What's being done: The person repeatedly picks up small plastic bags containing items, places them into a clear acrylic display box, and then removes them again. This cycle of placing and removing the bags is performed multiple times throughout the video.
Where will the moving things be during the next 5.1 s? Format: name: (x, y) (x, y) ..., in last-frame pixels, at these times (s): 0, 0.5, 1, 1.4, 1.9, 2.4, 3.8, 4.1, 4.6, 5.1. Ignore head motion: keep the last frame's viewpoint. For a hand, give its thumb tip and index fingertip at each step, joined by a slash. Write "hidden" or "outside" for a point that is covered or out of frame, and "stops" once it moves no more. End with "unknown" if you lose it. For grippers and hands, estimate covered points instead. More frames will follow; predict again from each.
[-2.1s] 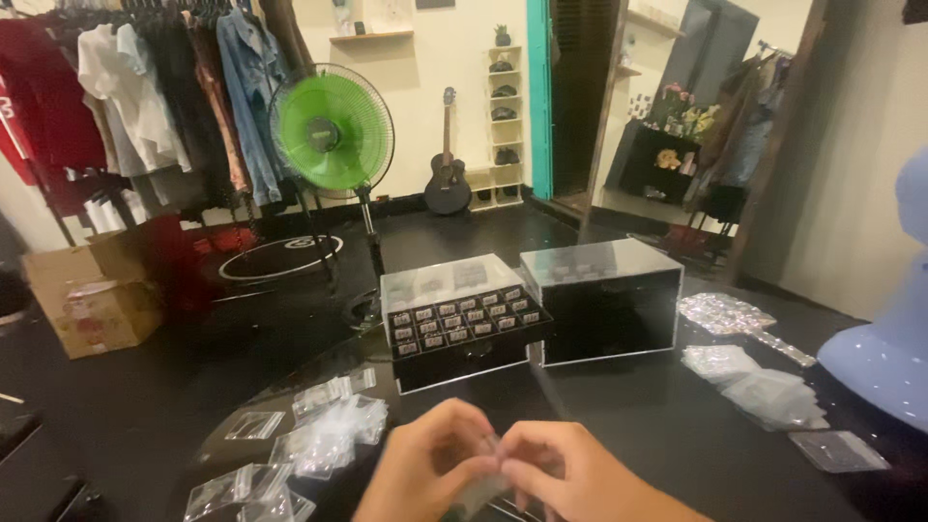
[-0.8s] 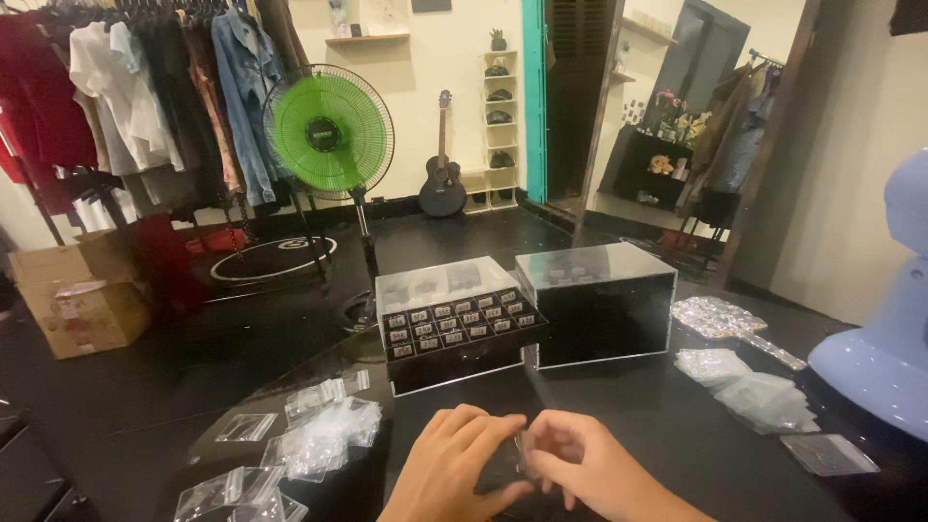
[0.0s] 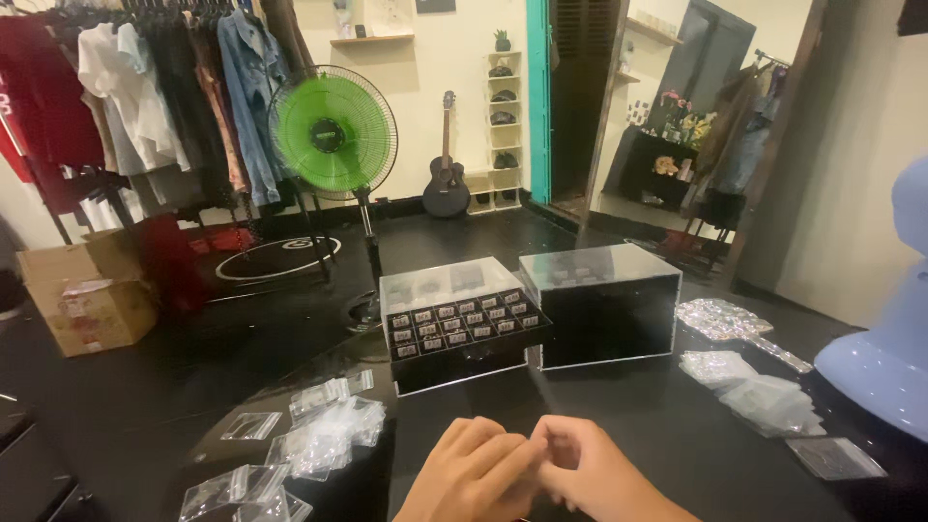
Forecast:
small clear zip bag: (531, 479) (502, 447) (487, 442) (486, 437) (484, 434) (482, 435) (511, 456) (510, 468) stops
left hand: (522, 461)/(542, 445) (508, 443)/(506, 425) (496, 441)/(497, 429) (498, 440)/(492, 423) (498, 439)/(489, 421) (494, 440)/(486, 424) (500, 440)/(498, 436) (499, 443)/(495, 448) (499, 451)/(498, 464) (500, 445)/(491, 468)
right hand: (532, 466)/(543, 469) (491, 310)/(492, 319) (482, 318)/(476, 323) (473, 310)/(475, 318) (479, 323)/(473, 323) (476, 319)/(478, 324) (524, 428)/(512, 436) (512, 438)/(513, 445) (513, 444)/(514, 453) (507, 439)/(508, 451)

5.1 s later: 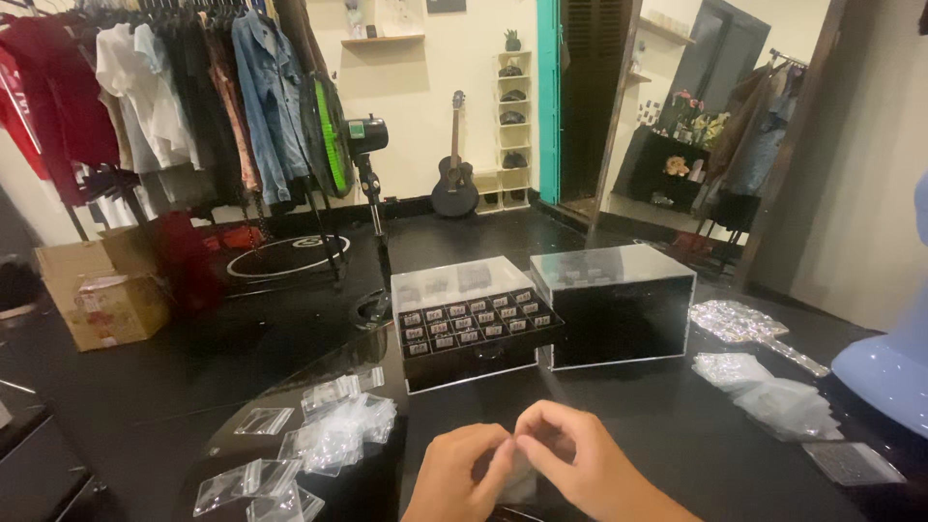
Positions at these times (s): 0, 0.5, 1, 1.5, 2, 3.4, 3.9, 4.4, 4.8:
small clear zip bag: (519, 474) (519, 471) (524, 453) (520, 466) (521, 460) hidden hidden hidden hidden
small clear zip bag: hidden hidden hidden hidden hidden hidden (328, 437) (529, 446) (541, 455)
left hand: (513, 445)/(503, 468) (512, 445)/(507, 459) (506, 435)/(515, 439) (500, 444)/(512, 446) (511, 442)/(516, 428) (392, 417)/(387, 439) (332, 442)/(334, 433) (529, 434)/(530, 441) (534, 446)/(537, 444)
right hand: (520, 439)/(520, 451) (526, 443)/(525, 454) (542, 425)/(547, 439) (534, 438)/(532, 448) (535, 437)/(535, 446) (607, 428)/(630, 439) (574, 453)/(590, 462) (546, 438)/(540, 435) (547, 449)/(534, 453)

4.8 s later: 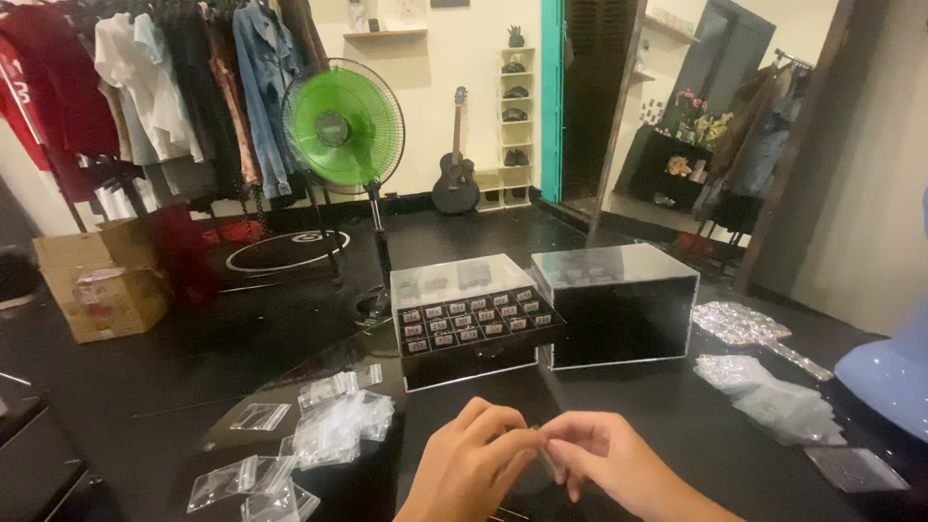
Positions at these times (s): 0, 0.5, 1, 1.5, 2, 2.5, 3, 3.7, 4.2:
small clear zip bag: (541, 454) (528, 461) (537, 462) (539, 468) (511, 430) (505, 429) (501, 423) (506, 433) (525, 462)
left hand: (534, 445)/(537, 443) (536, 456)/(531, 449) (556, 465)/(538, 447) (540, 460)/(539, 450) (517, 431)/(508, 414) (514, 431)/(503, 415) (510, 432)/(498, 413) (524, 441)/(506, 429) (515, 441)/(509, 443)
right hand: (547, 448)/(533, 451) (535, 452)/(542, 456) (550, 453)/(555, 451) (538, 456)/(556, 458) (505, 319)/(511, 328) (507, 324)/(503, 333) (500, 314)/(506, 322) (531, 409)/(516, 414) (537, 434)/(531, 442)

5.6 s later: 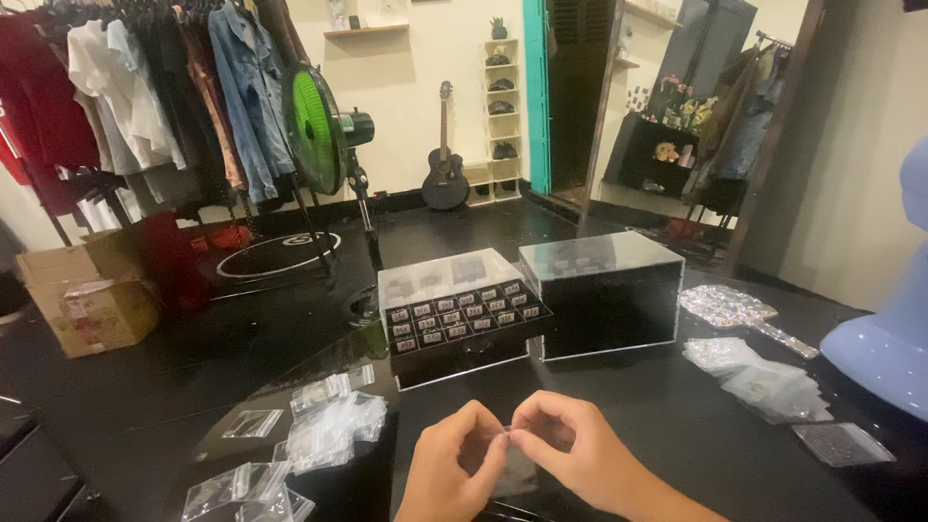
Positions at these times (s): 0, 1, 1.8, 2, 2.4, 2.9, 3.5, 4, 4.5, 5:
small clear zip bag: (513, 463) (517, 443) (515, 459) (513, 453) (515, 451) (561, 374) (721, 349) hidden hidden hidden
small clear zip bag: hidden hidden hidden hidden hidden hidden hidden hidden (281, 440) (512, 407)
left hand: (503, 440)/(496, 449) (496, 425)/(503, 432) (505, 440)/(507, 442) (500, 429)/(502, 437) (498, 431)/(510, 432) (493, 430)/(488, 378) (492, 447)/(505, 423) (304, 452)/(307, 416) (286, 433)/(291, 419) (525, 437)/(517, 452)
right hand: (511, 435)/(517, 443) (523, 410)/(526, 424) (517, 433)/(511, 441) (517, 432)/(507, 435) (523, 429)/(512, 432) (585, 359)/(581, 367) (735, 343)/(739, 329) (622, 424)/(631, 427) (583, 440)/(592, 455) (521, 417)/(522, 424)

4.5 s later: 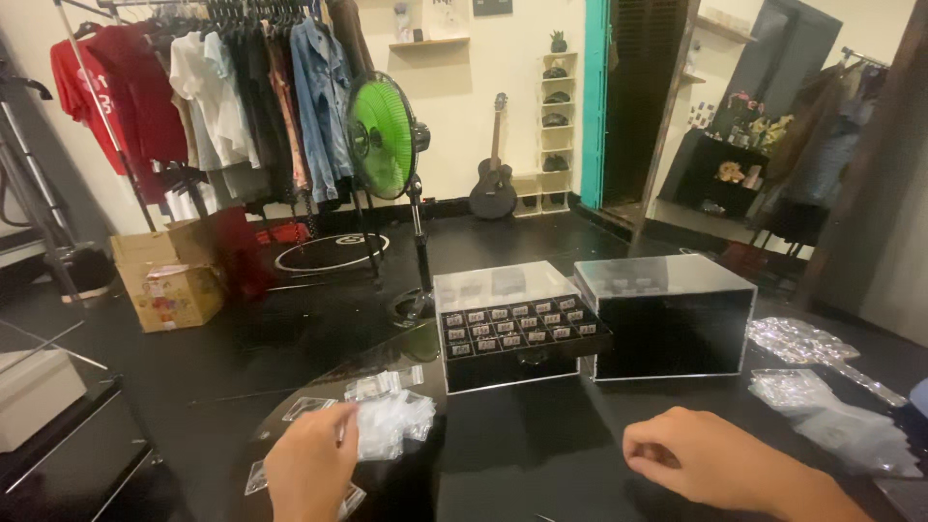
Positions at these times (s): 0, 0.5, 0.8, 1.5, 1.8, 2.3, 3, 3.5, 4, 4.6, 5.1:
small clear zip bag: (345, 426) (576, 420) (587, 453) (576, 488) (579, 493) (598, 506) (562, 446) (555, 444) (547, 435) (545, 437) (574, 476)
left hand: (350, 420)/(354, 408) (593, 451)/(584, 466) (582, 459)/(596, 436) (559, 471)/(578, 469) (595, 497)/(590, 488) (605, 511)/(607, 507) (580, 463)/(561, 426) (576, 456)/(560, 427) (565, 448)/(545, 430) (566, 453)/(543, 437) (567, 451)/(556, 453)
right hand: (644, 464)/(654, 481) (583, 432)/(582, 439) (590, 450)/(573, 457) (593, 455)/(584, 469) (577, 481)/(584, 480) (588, 503)/(612, 501) (603, 375)/(592, 374) (554, 340)/(552, 338) (543, 331)/(555, 337) (569, 412)/(560, 427) (564, 455)/(570, 459)

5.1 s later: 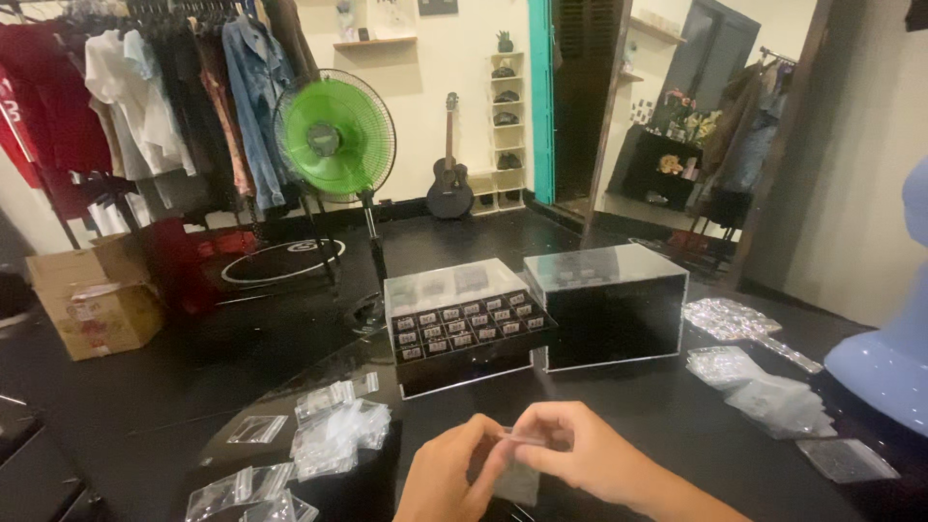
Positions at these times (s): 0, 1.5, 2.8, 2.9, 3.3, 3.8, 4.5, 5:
small clear zip bag: (519, 470) (522, 464) (509, 460) (511, 469) (512, 471) (512, 480) (708, 335) hidden
left hand: (512, 446)/(502, 449) (499, 443)/(498, 448) (491, 444)/(488, 453) (496, 454)/(493, 462) (496, 451)/(493, 459) (499, 457)/(493, 467) (493, 456)/(498, 449) (432, 433)/(419, 453)
right hand: (509, 450)/(515, 454) (522, 429)/(525, 441) (523, 444)/(516, 444) (519, 447)/(516, 453) (513, 442)/(509, 455) (521, 450)/(513, 458) (727, 329)/(728, 331) (694, 344)/(695, 351)

